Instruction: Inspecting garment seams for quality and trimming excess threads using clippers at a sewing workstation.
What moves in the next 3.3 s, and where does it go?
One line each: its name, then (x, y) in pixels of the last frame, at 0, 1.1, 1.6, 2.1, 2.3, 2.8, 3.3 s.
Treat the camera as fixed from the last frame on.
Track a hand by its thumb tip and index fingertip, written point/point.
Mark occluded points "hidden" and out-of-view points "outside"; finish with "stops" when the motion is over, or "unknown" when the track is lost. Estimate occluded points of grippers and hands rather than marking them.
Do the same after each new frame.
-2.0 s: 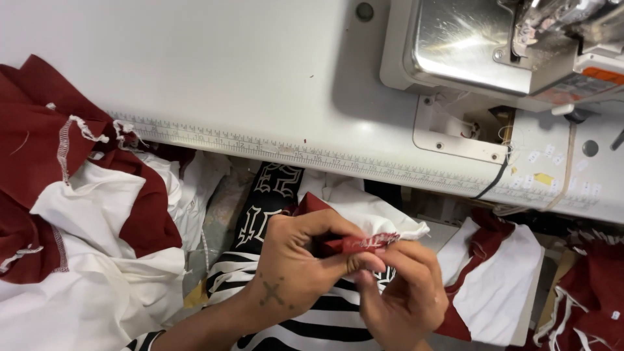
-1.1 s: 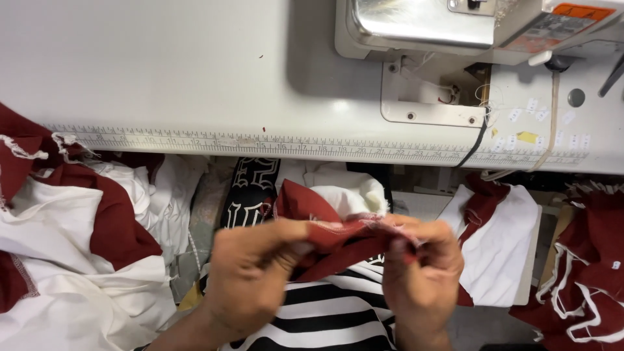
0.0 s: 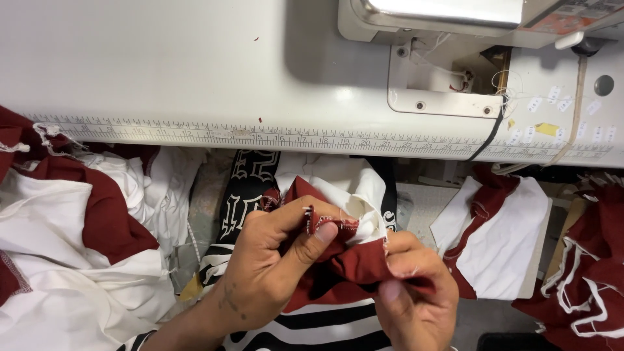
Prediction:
maroon and white garment piece: (346, 234) (337, 231) (338, 233) (326, 226) stops
left hand: (330, 227)/(348, 233) (314, 284)/(342, 265) (328, 279)/(340, 258) (325, 242)/(334, 242) (320, 242)/(330, 238) (320, 242)/(329, 239) (322, 249)/(334, 240)
right hand: (392, 288)/(387, 276) (414, 298)/(412, 286) (414, 307)/(413, 299) (425, 280)/(419, 276) (417, 268)/(418, 267) (417, 269)/(418, 264) (430, 282)/(426, 282)

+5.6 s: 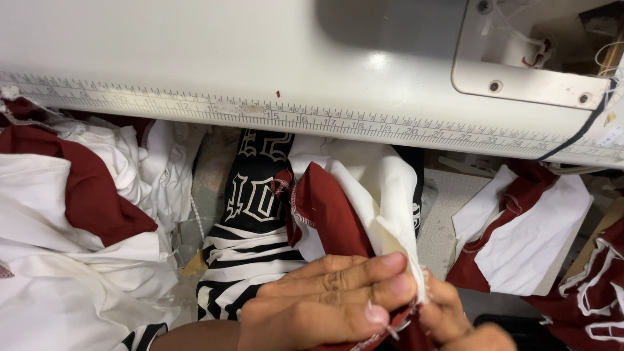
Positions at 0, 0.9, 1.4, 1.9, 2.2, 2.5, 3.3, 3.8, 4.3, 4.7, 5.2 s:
maroon and white garment piece: (366, 234) (361, 240) (352, 255) (353, 265) (343, 217) (348, 224) (365, 236) (354, 244) (352, 216) (349, 222) (348, 221)
left hand: (374, 335)/(380, 326) (377, 269)/(370, 254) (380, 266)/(366, 249) (377, 271)/(367, 254) (338, 279)/(332, 259) (348, 311)/(331, 283) (369, 287)/(369, 260) outside/(373, 224) (392, 287)/(392, 265) (380, 275)/(387, 260) (380, 295)/(386, 281)
right hand: (431, 334)/(421, 298) (488, 315)/(490, 307) (486, 315)/(484, 302) outside/(471, 344) (339, 342)/(334, 318) outside/(383, 331) (396, 284)/(435, 261) (402, 254)/(417, 252) (408, 272)/(415, 264) (404, 317)/(432, 283) (398, 289)/(389, 279)

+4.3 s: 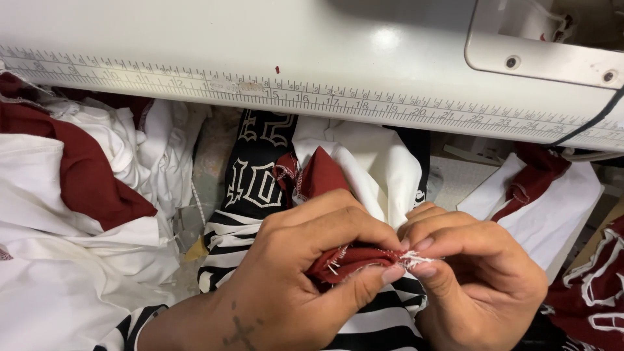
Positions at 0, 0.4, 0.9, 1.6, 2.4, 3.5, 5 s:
maroon and white garment piece: (359, 200) (357, 205) (355, 204) (354, 205) (348, 196) (324, 195) (325, 212)
left hand: (401, 273)/(401, 250) (389, 260)/(396, 245) (389, 281)/(394, 267) (375, 266)/(395, 265) (387, 261)/(383, 257) (342, 251)/(342, 248) (361, 300)/(349, 270)
right hand: (417, 258)/(424, 250) (412, 304)/(441, 270) (406, 275)/(397, 266) (403, 280)/(399, 265) (400, 259)/(390, 252) (374, 252)/(355, 233) (371, 271)/(374, 259)

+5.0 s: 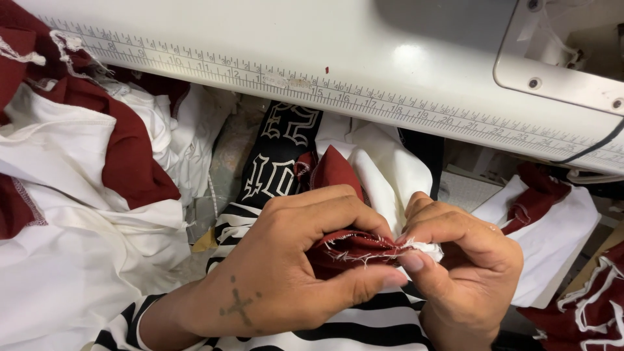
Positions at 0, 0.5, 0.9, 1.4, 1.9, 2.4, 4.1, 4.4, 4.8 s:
maroon and white garment piece: (366, 197) (364, 196) (365, 203) (371, 221) (376, 208) (384, 207) (392, 208) (396, 217) (398, 222)
left hand: (401, 272)/(389, 247) (392, 262)/(396, 265) (392, 284)/(406, 268) (355, 294)/(378, 290) (398, 278)/(385, 252) (396, 256)/(388, 246) (414, 279)/(431, 271) (469, 324)/(424, 318) (463, 318)/(414, 317)
right hand: (404, 253)/(403, 246) (421, 268)/(410, 255) (414, 293)/(409, 259) (435, 289)/(435, 267) (444, 277)/(447, 265) (448, 274)/(451, 261) unknown

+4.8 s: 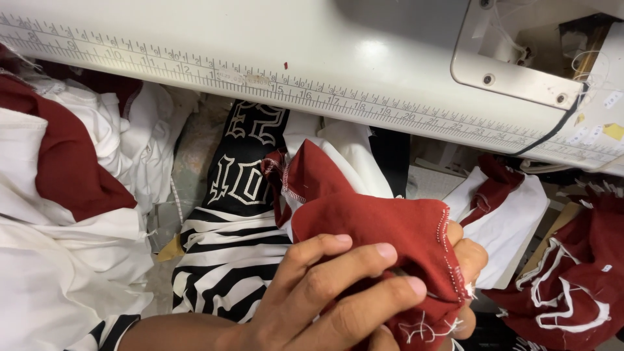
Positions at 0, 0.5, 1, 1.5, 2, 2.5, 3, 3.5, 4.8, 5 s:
maroon and white garment piece: (369, 224) (361, 230) (379, 231) (396, 229) (393, 225) (391, 225) (404, 271) (410, 299) (353, 245) (350, 243)
left hand: (433, 319)/(385, 322) (371, 327)/(377, 329) (389, 272)/(378, 258) (411, 207)/(400, 224) (419, 284)/(370, 279) (381, 286)/(381, 279) (369, 337)/(391, 330) outside (326, 292)/(375, 296) (341, 299)/(384, 305)
right hand: outside/(421, 329) (435, 297)/(427, 284) (423, 280)/(430, 275) (436, 296)/(444, 220) (413, 249)/(419, 244) (396, 260)/(391, 233) (482, 231)/(466, 230) (486, 348)/(432, 315) (433, 331)/(404, 296) (412, 342)/(388, 298)

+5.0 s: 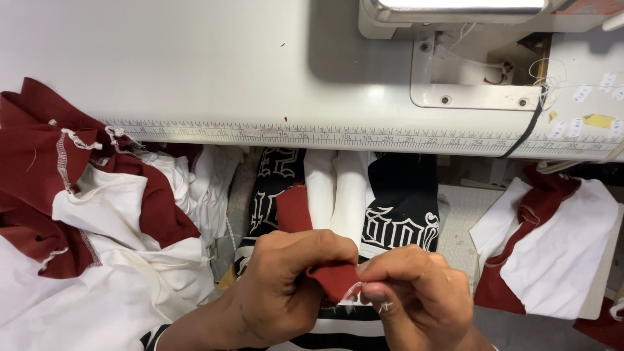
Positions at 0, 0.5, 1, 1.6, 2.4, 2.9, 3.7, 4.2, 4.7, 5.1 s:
left hand: (325, 269)/(354, 270) (315, 278)/(353, 279) (331, 276)/(361, 284) (322, 272)/(356, 280) (333, 268)/(350, 282) (346, 277)/(357, 286) (338, 282)/(353, 292) (335, 285)/(347, 299) (346, 286)/(353, 297) (350, 292)/(349, 297)
right hand: (373, 294)/(365, 270) (378, 282)/(376, 280) (373, 283)/(378, 282) (369, 276)/(372, 273) (389, 282)/(391, 268) (378, 285)/(379, 275) (369, 290)/(366, 292) (355, 305)/(354, 295) (366, 291)/(371, 296) (377, 282)/(392, 311)

